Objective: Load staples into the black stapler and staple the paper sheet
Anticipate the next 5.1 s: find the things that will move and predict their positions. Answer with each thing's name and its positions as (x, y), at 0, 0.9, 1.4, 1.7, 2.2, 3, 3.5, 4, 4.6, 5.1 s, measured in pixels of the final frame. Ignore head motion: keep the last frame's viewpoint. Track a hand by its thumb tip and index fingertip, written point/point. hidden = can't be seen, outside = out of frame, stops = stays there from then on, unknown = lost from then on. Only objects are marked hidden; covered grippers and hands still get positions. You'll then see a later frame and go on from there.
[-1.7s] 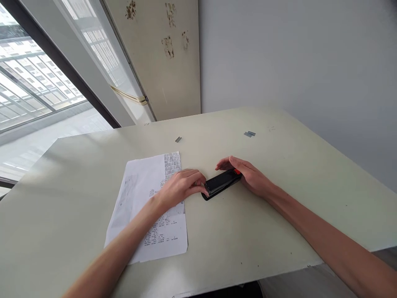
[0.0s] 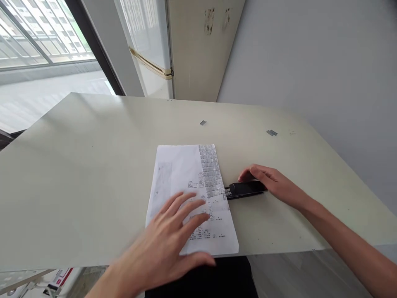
black stapler: (246, 190) (239, 192) (236, 192) (235, 192) (234, 193) (244, 185) (237, 189) (247, 184) (241, 151) (225, 135)
printed paper sheet: (189, 195) (191, 197) (192, 197) (192, 197) (193, 196) (192, 194) (194, 196) (189, 198) (193, 198) (216, 201)
left hand: (213, 260)/(214, 218) (223, 232)/(233, 203) (223, 230)/(232, 202) (223, 228)/(231, 201) (223, 228)/(232, 201) (222, 223)/(229, 197) (221, 224)/(232, 199) (192, 218)/(203, 190) (166, 209)/(174, 178) (189, 209)/(198, 179)
right hand: (249, 168)/(241, 182) (226, 176)/(218, 171) (221, 178)/(218, 171) (221, 178)/(217, 171) (222, 178)/(217, 171) (220, 179)/(211, 164) (233, 174)/(218, 170) (260, 187)/(254, 179) (251, 154)/(252, 148) (233, 140)/(234, 128)

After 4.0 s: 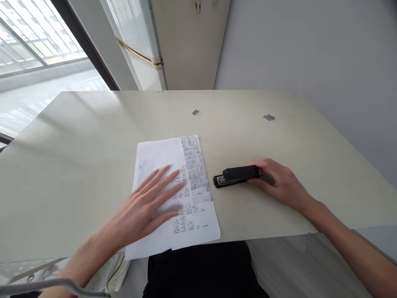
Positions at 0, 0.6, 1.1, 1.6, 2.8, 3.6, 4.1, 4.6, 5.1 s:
black stapler: (238, 175) (234, 140) (216, 124) (214, 122) (214, 122) (201, 141) stops
printed paper sheet: (172, 192) (174, 194) (195, 196) (235, 195) (316, 160) (313, 165) stops
left hand: (177, 213)/(187, 183) (154, 204)/(158, 172) (176, 203)/(183, 172) (202, 169)/(209, 153) (196, 157)/(200, 152) (185, 147)/(181, 136) (169, 137)/(168, 130) (146, 125)/(163, 125) (145, 127)/(159, 126)
right hand: (251, 177)/(245, 169) (243, 142)/(244, 136) (223, 129)/(224, 116) (239, 198)/(238, 172) (265, 138)/(264, 123) (222, 123)/(211, 130) (219, 127)/(210, 132) (210, 140)/(205, 137) (211, 144)/(205, 135)

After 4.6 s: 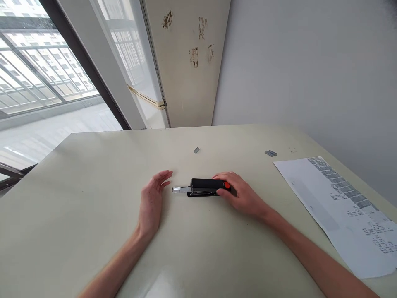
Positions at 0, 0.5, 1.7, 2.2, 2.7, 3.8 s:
left hand: (153, 178)/(169, 173) (151, 177)/(165, 173) (179, 195)/(179, 180) (186, 199)/(183, 176) (191, 205)/(189, 180) (174, 187)/(171, 205)
right hand: (218, 189)/(213, 182) (219, 196)/(213, 189) (224, 197)/(216, 193) (215, 197)/(216, 186) (212, 198)/(214, 186) (213, 188)/(217, 177)

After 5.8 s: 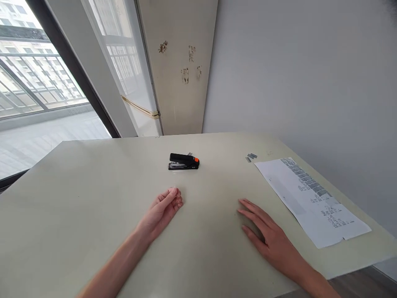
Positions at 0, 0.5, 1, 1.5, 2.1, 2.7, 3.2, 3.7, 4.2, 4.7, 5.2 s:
black stapler: (184, 161) (184, 161) (184, 161) (184, 161) (184, 161) (184, 161) (184, 161) (204, 168) (229, 205) stops
printed paper sheet: (305, 197) (305, 197) (305, 197) (302, 196) (221, 221) (174, 231) (170, 237) stops
left hand: (178, 188)/(176, 196) (173, 185)/(170, 193) (165, 184)/(164, 188) (166, 184)/(164, 185) (200, 223)/(209, 211) (198, 224)/(200, 193) (191, 212)/(198, 194) (189, 212)/(194, 191) (191, 195)/(195, 184) (196, 152)/(192, 154) (193, 174)/(186, 188)
right hand: (245, 229)/(237, 213) (244, 225)/(237, 210) (255, 228)/(245, 209) (302, 211)/(299, 197) (247, 251)/(244, 223) (203, 259)/(197, 232) (194, 176)/(199, 157) (209, 174)/(212, 168) (239, 210)/(236, 202) stops

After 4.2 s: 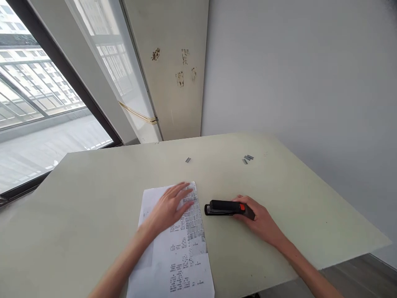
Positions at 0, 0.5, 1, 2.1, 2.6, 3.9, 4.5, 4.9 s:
strip of staples: (189, 160) hidden hidden hidden hidden (169, 214) (171, 213) (192, 217)
left hand: (191, 201)/(194, 190) (194, 158)/(190, 160) (191, 184)/(186, 196) (208, 217)/(206, 213) (191, 221)/(190, 215) (166, 213)/(168, 213) (173, 215)/(175, 213) (195, 219)/(197, 217)
right hand: (235, 213)/(233, 204) (235, 213)/(232, 205) (236, 214)/(233, 205) (239, 206)/(234, 204) stops

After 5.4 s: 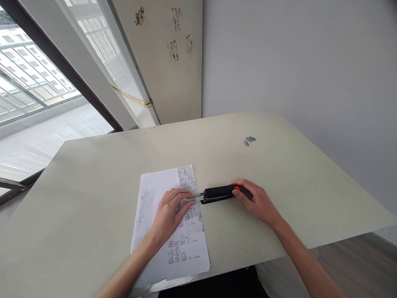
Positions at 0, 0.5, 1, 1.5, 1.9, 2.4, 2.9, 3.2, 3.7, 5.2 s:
black stapler: (220, 194) (220, 193) (220, 194) (220, 194) (220, 194) (220, 195) (219, 197) (222, 198) (223, 196) (220, 222)
printed paper sheet: (169, 221) (169, 221) (169, 221) (169, 221) (169, 221) (169, 221) (169, 221) (169, 221) (169, 221) (172, 229)
left hand: (193, 201)/(195, 198) (194, 201)/(196, 198) (195, 202)/(196, 199) (195, 202)/(196, 199) (194, 205)/(195, 199) (186, 210)/(194, 200) (197, 205)/(200, 203) (210, 198)/(208, 192) (194, 208)/(195, 196) (199, 276)/(206, 239)
right hand: (235, 190)/(230, 187) (235, 190)/(230, 188) (234, 190)/(230, 187) (234, 190)/(230, 188) (234, 191)/(230, 188) (234, 191)/(230, 188) (230, 198)/(226, 191) (229, 199)/(226, 194) (229, 199)/(225, 192) (210, 202)/(207, 193)

